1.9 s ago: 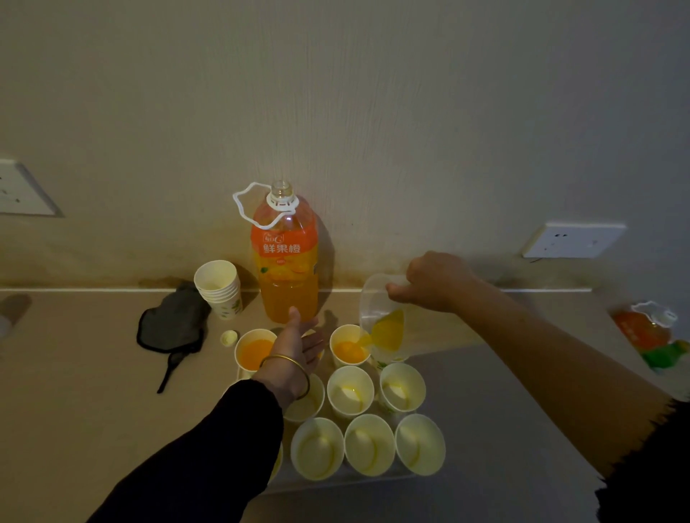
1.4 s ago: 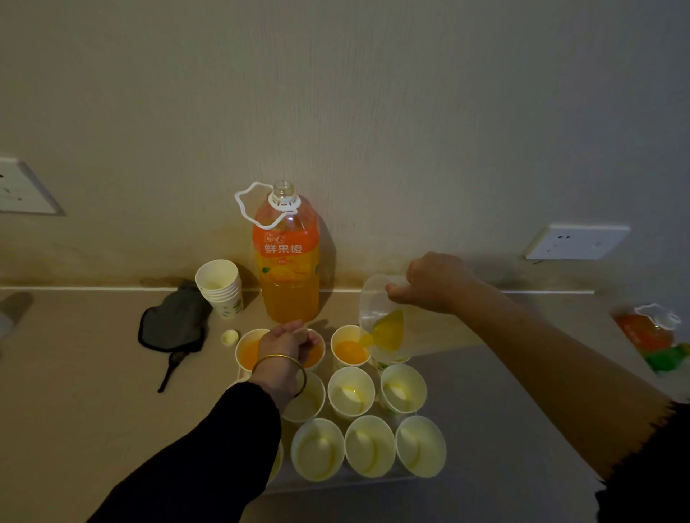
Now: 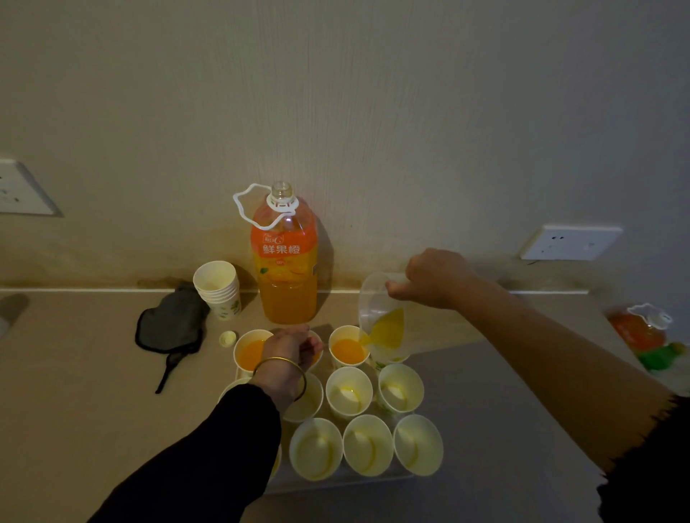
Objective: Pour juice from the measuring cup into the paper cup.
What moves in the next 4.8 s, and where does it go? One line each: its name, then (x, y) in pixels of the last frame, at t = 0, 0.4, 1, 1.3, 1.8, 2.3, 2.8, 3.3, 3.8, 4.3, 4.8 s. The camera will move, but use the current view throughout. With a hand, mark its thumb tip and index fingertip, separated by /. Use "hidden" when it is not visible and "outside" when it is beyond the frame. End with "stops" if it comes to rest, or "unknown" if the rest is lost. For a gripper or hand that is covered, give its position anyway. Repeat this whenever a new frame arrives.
clear plastic measuring cup: (417, 319) (416, 318) (409, 318) (409, 317) (410, 317) (411, 318) (413, 318) (413, 319) (412, 318) (432, 319) (468, 333)
left hand: (306, 333)/(311, 328) (305, 332)/(310, 328) (290, 330)/(293, 324) (289, 332)/(293, 327) (290, 333)/(295, 329) (291, 333)/(296, 328) (292, 335)/(297, 330) (293, 333)/(298, 331) (291, 334)/(297, 330) (310, 306)/(336, 319) (323, 326)/(333, 327)
right hand: (383, 280)/(424, 285) (381, 282)/(422, 287) (374, 282)/(415, 286) (374, 282)/(415, 285) (375, 281)/(416, 285) (375, 283)/(415, 287) (375, 284)/(410, 283) (374, 284)/(412, 283) (372, 284)/(411, 284) (410, 272)/(447, 288) (438, 278)/(478, 301)

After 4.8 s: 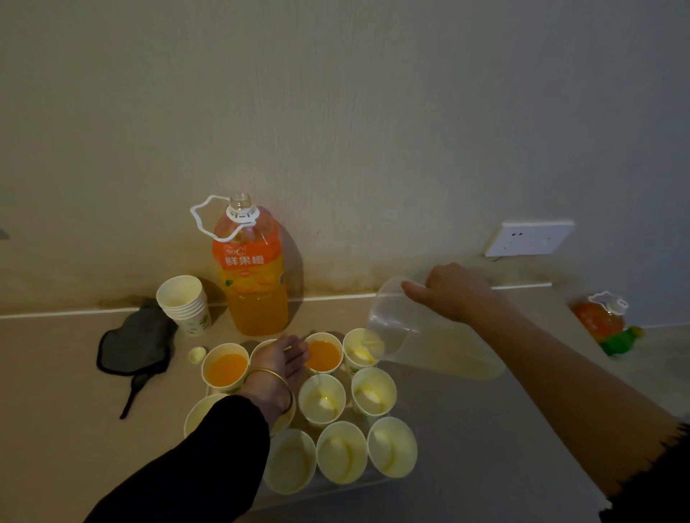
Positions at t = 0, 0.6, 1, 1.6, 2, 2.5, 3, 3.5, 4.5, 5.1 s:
left hand: (292, 335)/(302, 336) (289, 336)/(300, 336) (288, 338)/(298, 338) (284, 339)/(294, 337) (285, 338)/(295, 338) (287, 337)/(295, 337) (286, 337)/(295, 337) (288, 342)/(292, 346) (287, 342)/(283, 350) (283, 344)/(284, 348)
right hand: (403, 280)/(441, 300) (388, 289)/(421, 297) (385, 288)/(415, 291) (380, 289)/(413, 294) (380, 288)/(415, 293) (382, 288)/(417, 293) (381, 287)/(418, 292) (380, 287)/(416, 292) stops

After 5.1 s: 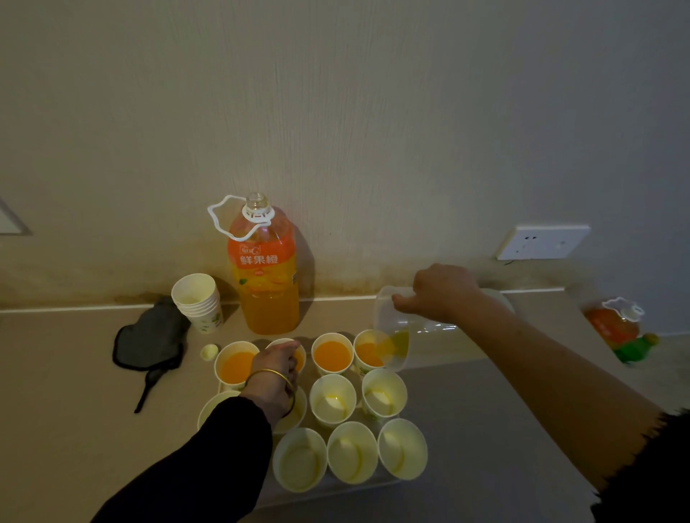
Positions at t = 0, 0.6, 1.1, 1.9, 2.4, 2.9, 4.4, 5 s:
clear plastic measuring cup: (440, 326) (438, 324) (437, 322) (441, 324) (440, 323) (444, 328) (359, 279) (352, 283)
left hand: (296, 343)/(296, 347) (294, 336)/(294, 343) (267, 252)/(239, 230) (255, 270)/(237, 230) (254, 270)/(235, 228) (257, 276)/(237, 231) (246, 254)/(218, 246) (252, 265)/(232, 244)
right hand: (388, 292)/(424, 295) (387, 291)/(420, 293) (386, 290)/(422, 293) (391, 290)/(425, 294) (391, 289)/(427, 294) (402, 287)/(441, 301) (392, 254)/(397, 279) (388, 258)/(392, 282)

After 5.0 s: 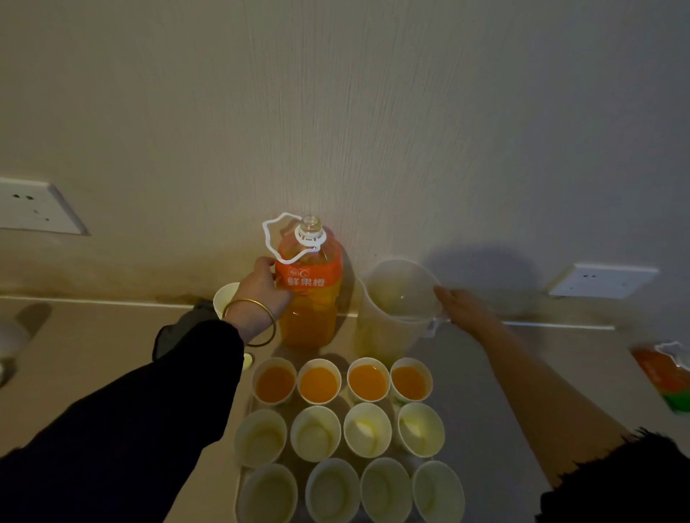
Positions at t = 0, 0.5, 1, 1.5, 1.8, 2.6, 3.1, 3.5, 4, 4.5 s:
large orange juice bottle with white handle: (308, 290) (306, 289) (306, 285) (304, 286) (303, 281) (306, 247) (327, 276) (317, 290) (305, 297) (303, 299)
left hand: (299, 285)/(279, 261) (315, 278)/(281, 239) (322, 292)/(300, 244) (313, 311)/(292, 263) (313, 310)/(289, 262) (319, 285)/(289, 210) (323, 314)/(315, 231) (317, 321)/(325, 244) (300, 329)/(314, 249) (299, 330)/(314, 250)
right hand: (434, 286)/(434, 310) (357, 213)/(354, 218) (280, 253)/(323, 218) (274, 220)/(275, 234) (286, 190)/(284, 193) (346, 95)/(341, 107) (409, 235)/(403, 243) (412, 280)/(405, 288) (396, 301)/(391, 320) (387, 300)/(388, 318)

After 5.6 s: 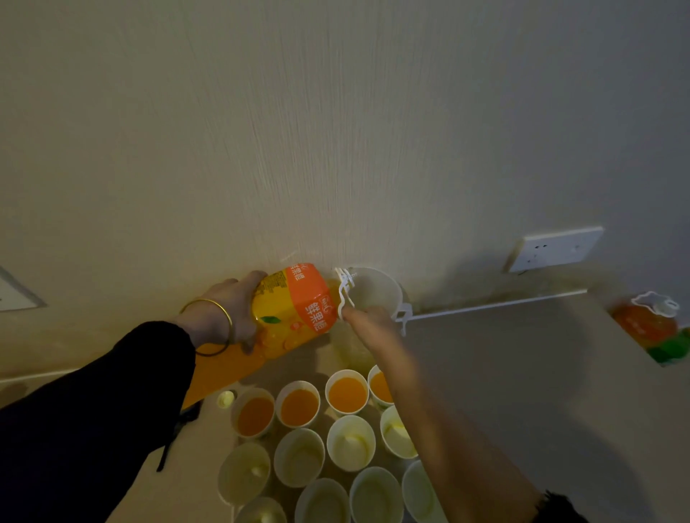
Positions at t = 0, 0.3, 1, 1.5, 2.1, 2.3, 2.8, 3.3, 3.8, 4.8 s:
left hand: (256, 354)/(265, 274) (254, 354)/(262, 275) (246, 352)/(255, 275) stops
right hand: (341, 305)/(345, 313) (341, 297)/(339, 297) (340, 307)/(337, 303) (339, 309)/(337, 302) (340, 309)/(336, 306) (340, 309)/(335, 306) stops

